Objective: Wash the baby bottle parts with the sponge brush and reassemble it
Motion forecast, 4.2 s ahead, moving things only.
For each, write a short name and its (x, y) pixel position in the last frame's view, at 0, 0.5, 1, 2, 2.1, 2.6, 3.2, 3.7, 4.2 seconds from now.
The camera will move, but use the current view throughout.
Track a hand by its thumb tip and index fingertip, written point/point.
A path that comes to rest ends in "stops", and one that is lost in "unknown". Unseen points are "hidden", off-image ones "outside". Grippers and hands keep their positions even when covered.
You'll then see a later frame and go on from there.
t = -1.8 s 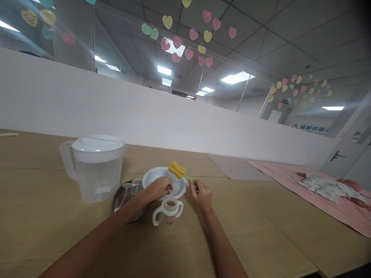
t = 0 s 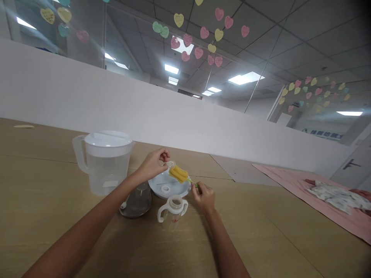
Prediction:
clear silicone nipple: (170, 165) (169, 164) (172, 167) (166, 169) (165, 170) (145, 186) (136, 200) stops
white screw collar ring: (166, 188) (166, 188) (166, 188) (166, 188) (166, 188) (166, 188) (166, 188) (172, 180) (177, 172)
left hand: (165, 166)/(169, 159) (164, 164)/(168, 158) (168, 169)/(172, 162) (167, 164)/(166, 160) (167, 164)/(166, 160) (140, 184)/(147, 182) (141, 193)/(146, 187) (168, 193)/(164, 195) (176, 174)/(175, 176)
right hand: (193, 184)/(196, 190) (194, 184)/(196, 190) (196, 183)/(198, 187) (195, 184)/(196, 187) (194, 185)/(195, 187) (200, 188)/(197, 188) (201, 186)/(196, 183) (200, 186)/(196, 184) (203, 185)/(199, 182)

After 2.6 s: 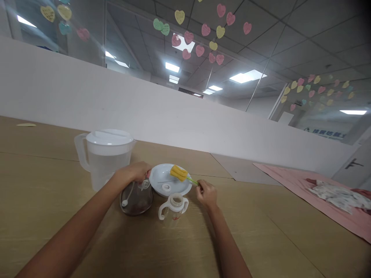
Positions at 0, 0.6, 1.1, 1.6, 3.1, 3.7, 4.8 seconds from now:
yellow sponge brush with green handle: (187, 178) (187, 179) (187, 178) (191, 173) (194, 173) (187, 178) (194, 175)
clear silicone nipple: (146, 184) (137, 197) stops
white screw collar ring: (166, 186) (166, 186) (172, 179) (178, 171) (179, 176) (172, 167) (176, 167)
left hand: (141, 182)/(148, 180) (142, 191)/(147, 185) (169, 191)/(164, 193) (176, 172)/(176, 174) (173, 176)/(173, 181) (171, 167)/(172, 170) (173, 173)/(180, 162)
right hand: (201, 186)/(197, 187) (202, 185)/(196, 182) (201, 184)/(196, 182) (204, 184)/(199, 180) (207, 183)/(202, 180) (201, 186)/(194, 184) (204, 184)/(199, 186)

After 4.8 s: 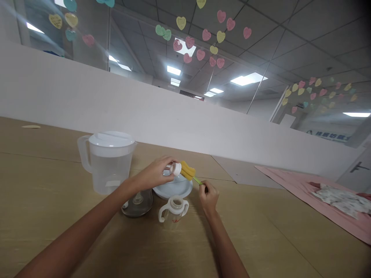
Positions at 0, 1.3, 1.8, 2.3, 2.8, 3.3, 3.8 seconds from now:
yellow sponge brush with green handle: (194, 177) (192, 180) (196, 174) (202, 168) (191, 170) (178, 180) (178, 182)
white screw collar ring: (176, 169) (136, 201) stops
clear baby bottle with white handles: (174, 212) (174, 212) (174, 212) (180, 200) (160, 165) (164, 173) (165, 174)
left hand: (173, 174)/(180, 164) (144, 200)/(141, 199) (175, 193)/(169, 195) (183, 207)/(187, 186) (168, 170)/(169, 155) (166, 177)/(177, 171) (168, 178)/(179, 172)
right hand: (205, 187)/(200, 188) (205, 188)/(202, 191) (208, 186)/(203, 184) (209, 183)/(205, 180) (200, 181)/(197, 183) (187, 186)/(187, 184) (187, 186)/(187, 187)

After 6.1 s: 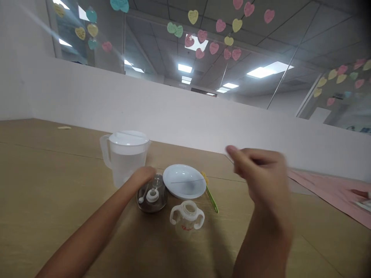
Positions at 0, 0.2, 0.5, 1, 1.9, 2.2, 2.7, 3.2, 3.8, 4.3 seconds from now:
weighted straw with round disc: (145, 192) (145, 192) (147, 190) (171, 159) (186, 161) stops
thin wire straw brush: (187, 181) (187, 181) (186, 180) (192, 162) (211, 158) (216, 160) (220, 159) (215, 159) (199, 159) (195, 151)
right hand: (231, 151)/(235, 176) (208, 157)/(210, 165) (202, 175)/(205, 174) (198, 163)/(198, 160) (219, 151)/(205, 161) (219, 154)/(206, 161) (223, 153)/(211, 161) (215, 154)/(206, 163) (197, 155)/(190, 162) (191, 148)/(189, 159)

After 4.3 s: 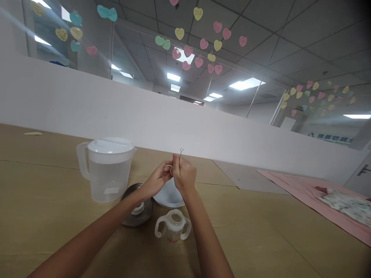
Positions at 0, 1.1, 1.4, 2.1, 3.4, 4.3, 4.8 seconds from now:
white screw collar ring: (138, 208) (138, 208) (138, 208) (138, 208) (138, 208) (137, 200) (159, 168)
weighted straw with round disc: (169, 169) (180, 166) (171, 173) (170, 173) (170, 195) (178, 197) (171, 214)
thin wire straw brush: (180, 158) (201, 156) (221, 159) hidden (165, 193) stops
left hand: (178, 173)/(177, 167) (179, 168)/(176, 157) (178, 169)/(177, 160) (173, 172)/(172, 162) (139, 202)/(138, 199) (137, 196)/(138, 196) (156, 166)/(157, 168)
right hand: (176, 156)/(174, 167) (222, 146)/(209, 151) (243, 152)/(231, 157) unknown

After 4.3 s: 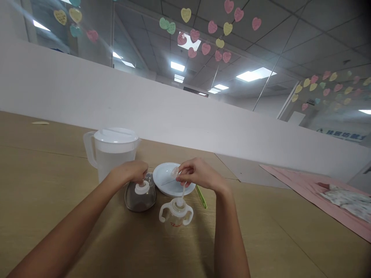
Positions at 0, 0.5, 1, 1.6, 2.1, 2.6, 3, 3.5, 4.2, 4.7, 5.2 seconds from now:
clear silicone nipple: hidden hidden hidden (185, 169) (184, 159) (202, 157) (196, 176) (187, 186) (176, 190) stops
white screw collar ring: (142, 188) (164, 158) (175, 163) (187, 171) (192, 163) (202, 166) (195, 183) (186, 192) (176, 196) stops
clear baby bottle with white handles: (176, 215) (176, 215) (176, 215) (176, 215) (176, 215) (177, 215) (178, 217) (174, 207) stops
weighted straw with round disc: (183, 185) (175, 202) (178, 210) (178, 210) (178, 210) (178, 210) (177, 215) (173, 208) hidden hidden hidden
left hand: (142, 184)/(142, 184) (160, 156)/(161, 158) (171, 164)/(175, 164) (179, 164)/(178, 167) (179, 161)/(181, 156) (188, 203)/(190, 202) (182, 216)/(193, 199) (177, 204)/(186, 184) (169, 211)/(177, 195) (167, 212)/(174, 198) (167, 212)/(173, 199)
right hand: (178, 181)/(177, 180) (178, 200)/(175, 188) (167, 171)/(167, 156) (178, 186)/(172, 172) (182, 162)/(180, 158) (199, 157)/(200, 165) (197, 178)/(193, 174) (190, 188)/(187, 188) (181, 189)/(174, 192) stops

